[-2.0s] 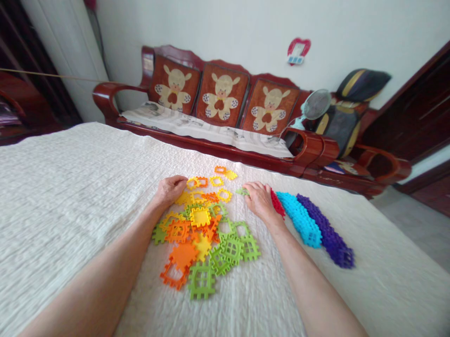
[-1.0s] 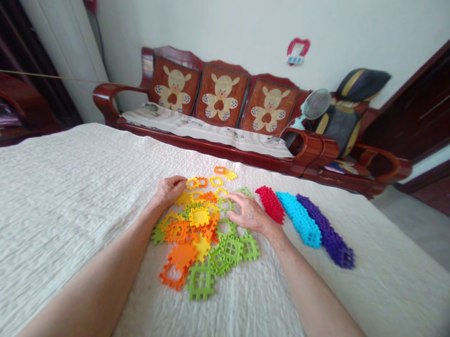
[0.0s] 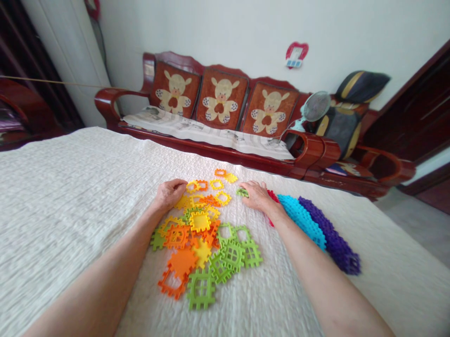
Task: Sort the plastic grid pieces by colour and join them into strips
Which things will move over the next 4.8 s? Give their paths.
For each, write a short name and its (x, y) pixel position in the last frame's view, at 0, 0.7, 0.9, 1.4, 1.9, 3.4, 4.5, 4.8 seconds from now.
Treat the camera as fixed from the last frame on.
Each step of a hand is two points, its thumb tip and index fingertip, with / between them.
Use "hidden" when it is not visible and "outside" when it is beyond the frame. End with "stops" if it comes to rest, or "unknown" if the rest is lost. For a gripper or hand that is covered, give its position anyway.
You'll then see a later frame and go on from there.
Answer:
green frame piece: (243, 193) (243, 192) (245, 197) (243, 201) (242, 202) hidden hidden hidden
green arch-hole piece: (243, 235) (243, 235) (243, 235) (243, 235) (243, 235) (243, 234) (241, 225) (250, 212)
green square frame piece: (226, 232) (226, 232) (226, 232) (226, 232) (226, 232) (226, 232) (225, 226) (235, 214)
left hand: (184, 186)/(187, 186) (184, 186)/(187, 186) (184, 186)/(188, 186) (184, 187)/(187, 186) (185, 187)/(188, 186) (184, 187)/(186, 186) (185, 187)/(187, 187) (206, 189)/(208, 187)
right hand: (247, 198)/(240, 187) (245, 199)/(238, 186) (245, 202)/(242, 191) (250, 198)/(241, 192) (248, 208)/(238, 198) (245, 230)/(240, 228) (244, 218)/(233, 216) (251, 209)/(238, 206)

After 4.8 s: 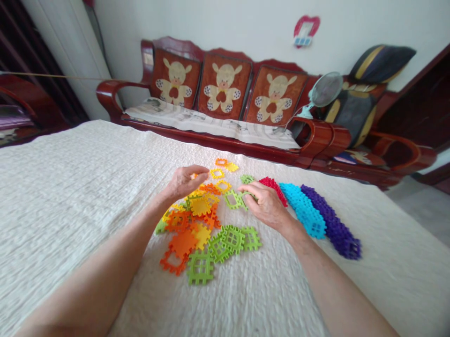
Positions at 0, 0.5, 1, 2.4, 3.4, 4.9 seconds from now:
green arch-hole piece: (249, 198) (244, 200) (240, 208) (249, 181) hidden hidden
green square frame piece: (233, 199) (228, 199) (224, 209) (228, 205) (228, 193) (249, 183)
left hand: (205, 176)/(207, 175) (223, 191)/(227, 195) (221, 191)/(225, 189) (229, 212)/(232, 204) (226, 199)/(230, 174) (200, 185)/(199, 190)
right hand: (249, 195)/(237, 192) (244, 193)/(237, 189) (243, 205)/(235, 196) (251, 186)/(247, 173) (236, 200)/(228, 189) (250, 190)/(248, 176)

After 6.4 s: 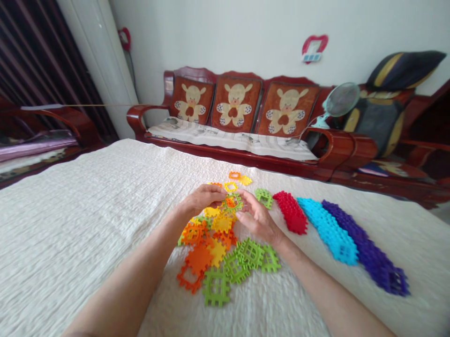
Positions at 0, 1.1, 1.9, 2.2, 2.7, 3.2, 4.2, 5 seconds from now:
green open grid piece: (233, 203) (237, 204) (260, 202) (259, 201) hidden hidden hidden hidden
green grid piece: (269, 259) (269, 259) (269, 259) (269, 259) (269, 259) (269, 258) (252, 212) (266, 203)
green four-pane window piece: (250, 253) (250, 253) (250, 253) (250, 253) (250, 253) (247, 237) (242, 215) (236, 212)
left hand: (227, 197)/(226, 198) (234, 206)/(227, 213) (222, 196)/(219, 203) (218, 200)/(218, 207) (209, 221)/(211, 214) (267, 274)/(266, 251) (246, 222)/(249, 201) (243, 216)/(243, 203)
right hand: (237, 212)/(236, 192) (238, 214)/(235, 194) (263, 211)/(259, 195) (257, 206)/(255, 195) (237, 220)/(233, 214) (258, 199)/(253, 197) (254, 222)/(245, 208) (269, 215)/(265, 198)

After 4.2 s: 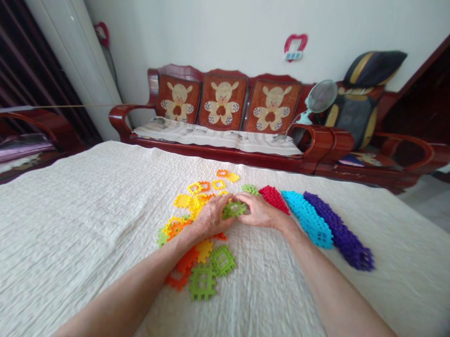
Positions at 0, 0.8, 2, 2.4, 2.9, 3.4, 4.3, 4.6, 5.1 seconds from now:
green grid piece: (238, 208) (252, 198) hidden hidden hidden hidden hidden hidden hidden
green four-pane window piece: (228, 211) (222, 209) (223, 209) (219, 209) (220, 213) (217, 210) (218, 204) stops
green frame piece: hidden hidden hidden (234, 201) (235, 201) (233, 193) (239, 193) (250, 201) (251, 203)
left hand: (232, 217)/(234, 197) (230, 212)/(230, 199) (228, 193)/(230, 196) (228, 194)/(228, 202) (232, 199)/(229, 205) (227, 194)/(226, 201) (235, 200)/(232, 201) (219, 187)/(222, 190) (218, 187)/(224, 192)
right hand: (240, 217)/(231, 204) (254, 209)/(250, 194) (231, 204)/(227, 203) (239, 198)/(235, 199) (239, 194)/(236, 190) (238, 194)/(238, 190) (244, 190)/(242, 186) (255, 201)/(251, 200) (251, 200)/(246, 194)

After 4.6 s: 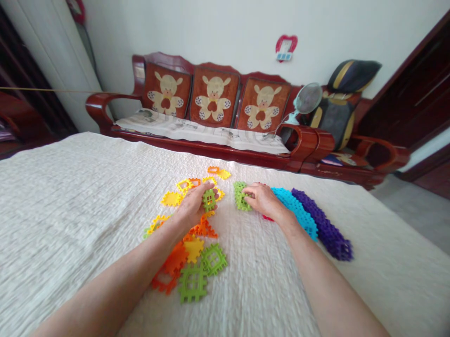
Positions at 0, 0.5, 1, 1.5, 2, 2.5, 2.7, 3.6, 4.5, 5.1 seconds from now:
green four-pane window piece: (210, 199) (211, 202) (214, 209) (246, 198) (245, 203) (244, 206) hidden hidden hidden hidden
green solid tile piece: (147, 237) (147, 237) (147, 237) hidden hidden hidden hidden hidden (169, 248) (173, 249)
yellow frame piece: (161, 224) (161, 224) (161, 224) hidden hidden hidden hidden hidden hidden (181, 247)
left hand: (211, 183)/(214, 187) (210, 183)/(216, 189) (213, 183)/(225, 194) (210, 181)/(213, 185) (212, 182)/(213, 187) (208, 179)/(210, 182) (199, 174)/(201, 176) (178, 221)/(170, 206) (174, 223)/(170, 225) (191, 222)/(186, 221)
right hand: (247, 197)/(243, 196) (243, 197)/(238, 191) (221, 204)/(212, 196) (253, 194)/(250, 194) (250, 198)/(249, 203) (246, 196)/(243, 198) (232, 208)/(228, 211) (234, 228)/(228, 228) stops

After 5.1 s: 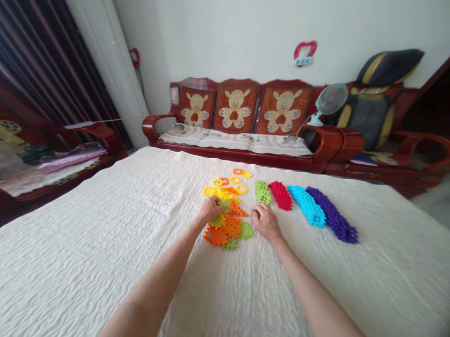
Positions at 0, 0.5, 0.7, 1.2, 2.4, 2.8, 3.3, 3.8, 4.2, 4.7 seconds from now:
green frame piece: (245, 230) (245, 230) (244, 231) (249, 219) (236, 208) hidden hidden hidden hidden hidden
green square grid piece: (231, 242) (231, 242) (231, 242) (231, 242) (231, 242) (231, 242) (231, 242) (227, 235) (248, 208) (262, 217)
green solid tile piece: (216, 219) (221, 202) (233, 205) (232, 204) hidden hidden hidden hidden hidden hidden
yellow frame piece: (219, 222) (223, 203) (235, 206) (233, 206) hidden hidden (229, 207) stops
left hand: (225, 206)/(221, 205) (229, 188)/(223, 191) (240, 189)/(234, 193) (240, 188)/(234, 192) (240, 189)/(239, 192) (229, 183)/(226, 194) stops
right hand: (255, 212)/(251, 212) (245, 224)/(247, 221) (244, 232)/(244, 223) (252, 217)/(254, 216) (243, 209)/(241, 204) (232, 241)/(227, 231) (233, 249)/(228, 233) (234, 238)/(226, 234) (258, 206)/(252, 202) (267, 223)/(262, 209)

